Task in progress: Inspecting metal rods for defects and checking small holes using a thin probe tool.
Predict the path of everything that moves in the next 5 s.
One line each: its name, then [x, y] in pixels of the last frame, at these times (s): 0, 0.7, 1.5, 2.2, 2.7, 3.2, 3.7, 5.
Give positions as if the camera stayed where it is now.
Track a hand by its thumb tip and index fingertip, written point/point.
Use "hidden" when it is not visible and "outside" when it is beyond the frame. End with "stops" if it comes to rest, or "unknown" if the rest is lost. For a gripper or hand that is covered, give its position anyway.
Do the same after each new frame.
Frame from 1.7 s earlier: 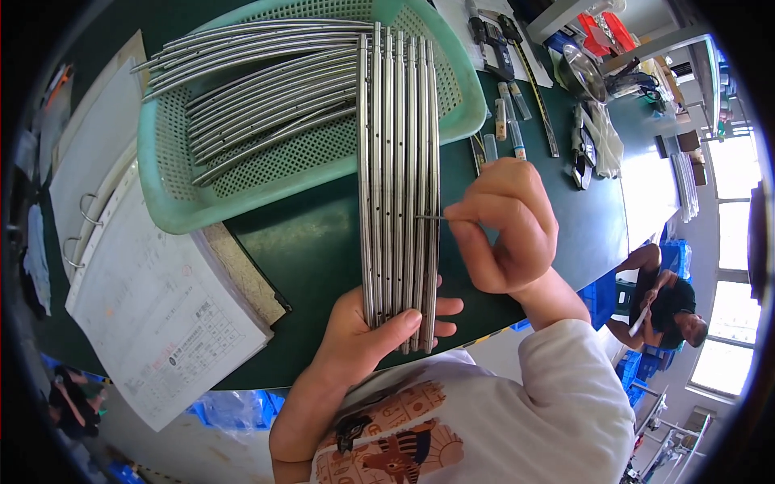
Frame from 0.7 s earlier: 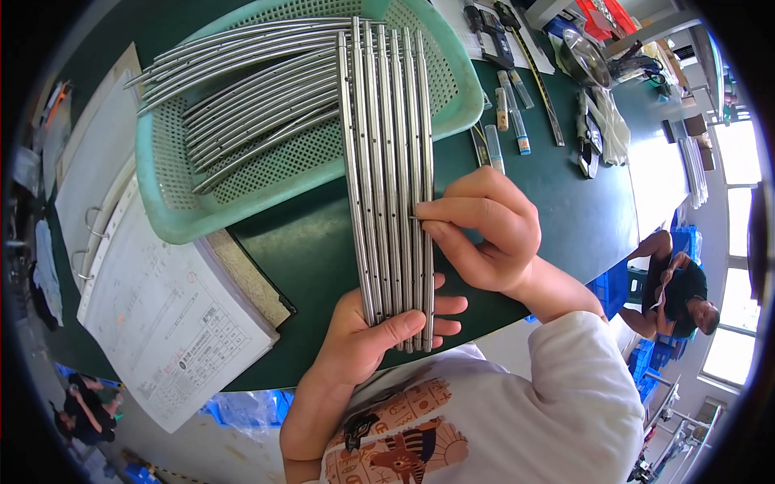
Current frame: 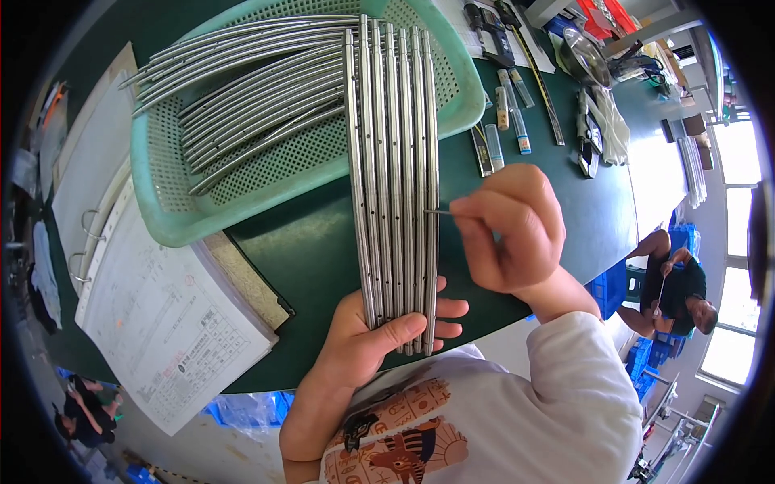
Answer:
bundle of drilled metal rods: [395, 191] [389, 193] [385, 194] [380, 195] [383, 190] [379, 190] [370, 183] [392, 180]
thin metal probe pin: [441, 212] [453, 209] [453, 212] [433, 207] [463, 136] [439, 133] [419, 126] [409, 132]
left hand: [425, 317]/[435, 278] [418, 319]/[430, 281] [421, 318]/[435, 283] [425, 311]/[431, 275] [424, 312]/[436, 275] [431, 321]/[437, 279] [428, 311]/[437, 270] [441, 306]/[448, 270]
right hand: [454, 210]/[463, 201] [467, 202]/[479, 195] [464, 206]/[478, 197] [447, 210]/[456, 202] [482, 135]/[491, 129] [453, 125]/[456, 118] [431, 130]/[439, 121] [422, 131]/[428, 119]

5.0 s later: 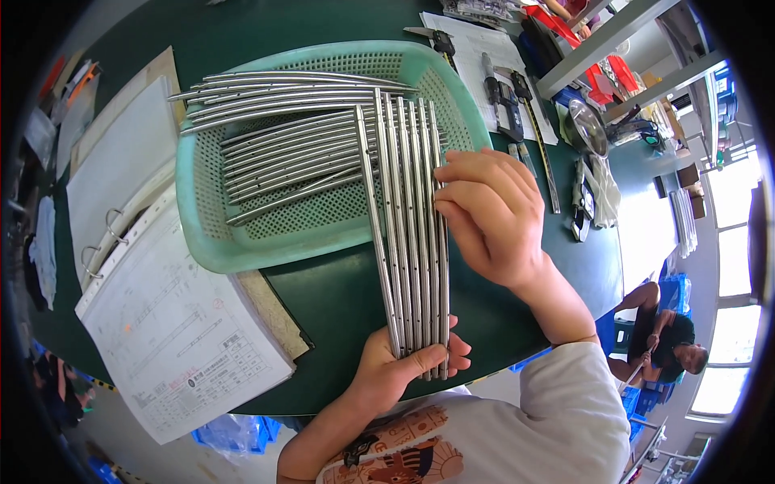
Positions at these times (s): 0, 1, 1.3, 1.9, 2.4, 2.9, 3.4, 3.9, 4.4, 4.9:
bundle of drilled metal rods: [411, 237] [414, 237] [413, 238] [411, 237] [417, 236] [424, 233] [427, 228] [429, 228] [434, 227] [440, 228]
thin metal probe pin: [436, 201] [433, 212] [425, 210] [433, 201] [423, 209] [417, 204] [417, 202] [412, 202] [424, 189] [428, 195]
left hand: [444, 350]/[451, 320] [444, 351]/[452, 319] [444, 349]/[453, 318] [443, 348]/[451, 316] [447, 346]/[454, 315] [453, 344]/[455, 310] [457, 335]/[457, 305] [459, 332]/[459, 302] stops
right hand: [447, 201]/[454, 193] [444, 212]/[448, 206] [435, 209]/[440, 202] [457, 196]/[456, 197] [442, 206]/[446, 205] [433, 210]/[433, 202] [439, 195]/[436, 194] [428, 199]/[428, 191] [440, 188]/[437, 182] [442, 183]/[440, 184]

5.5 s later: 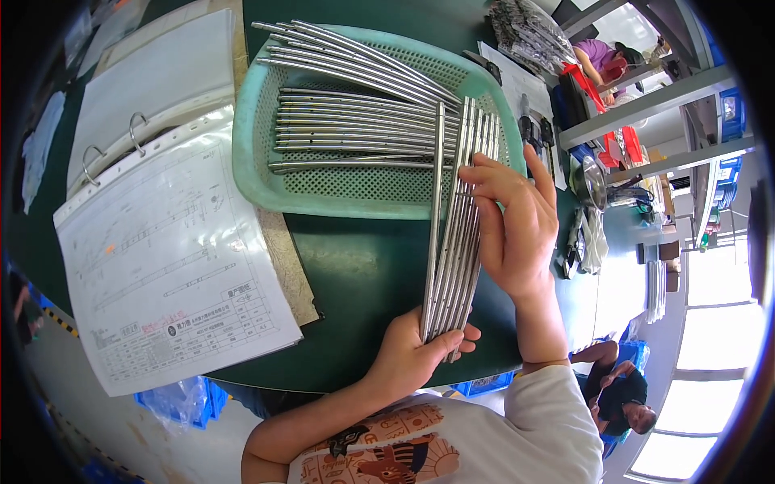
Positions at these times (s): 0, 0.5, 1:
bundle of drilled metal rods: [459, 231] [461, 230] [445, 217]
thin metal probe pin: [466, 195] [462, 187] [574, 134]
left hand: [459, 334]/[463, 310] [460, 330]/[464, 306] [408, 317]/[403, 313]
right hand: [478, 193]/[480, 190] [470, 188]/[473, 183] [590, 137]/[587, 129]

